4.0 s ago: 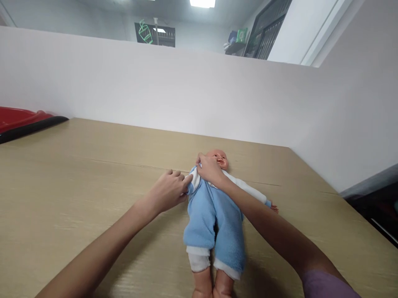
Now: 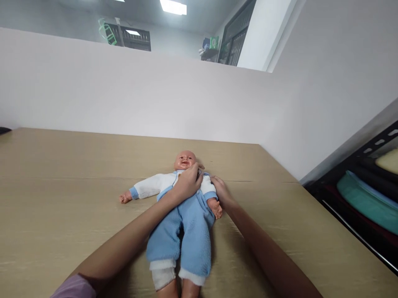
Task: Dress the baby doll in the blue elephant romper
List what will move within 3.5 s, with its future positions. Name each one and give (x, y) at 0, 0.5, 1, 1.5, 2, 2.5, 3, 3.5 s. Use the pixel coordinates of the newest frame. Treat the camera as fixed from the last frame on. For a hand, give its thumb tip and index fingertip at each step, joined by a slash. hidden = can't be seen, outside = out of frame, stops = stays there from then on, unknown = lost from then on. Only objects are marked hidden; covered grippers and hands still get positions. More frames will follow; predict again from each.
left hand: (202, 175)/(204, 171) (198, 172)/(202, 172) (196, 173)/(198, 172) (189, 172)/(192, 169) (175, 180)/(173, 176) (164, 185)/(164, 192) (163, 194)/(164, 195) (202, 190)/(201, 174)
right hand: (208, 175)/(207, 182) (202, 173)/(199, 182) (201, 172)/(198, 176) (216, 190)/(210, 183) (214, 186)/(210, 180) (210, 188)/(212, 190) (209, 189)/(211, 188) (223, 184)/(220, 174)

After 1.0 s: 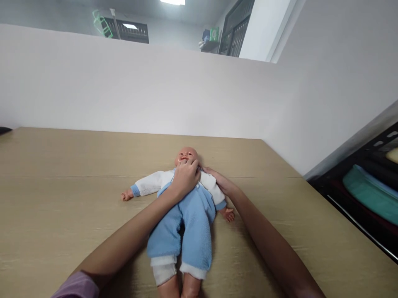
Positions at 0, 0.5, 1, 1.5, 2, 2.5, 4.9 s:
baby doll: (186, 197) (185, 196) (185, 199) (189, 198) (188, 197) (189, 199) (154, 189)
blue elephant romper: (185, 213) (183, 211) (184, 213) (188, 213) (188, 212) (188, 215) (145, 214)
left hand: (197, 170)/(199, 169) (190, 169)/(193, 166) (175, 178)/(174, 173) (165, 182)/(165, 189) (164, 192)/(165, 192) (203, 187)/(202, 171) unknown
right hand: (202, 169)/(199, 173) (217, 187)/(211, 180) (215, 182)/(211, 177) (211, 185)/(214, 187) (211, 186)/(213, 184) (225, 181)/(222, 171) (172, 181)/(174, 183)

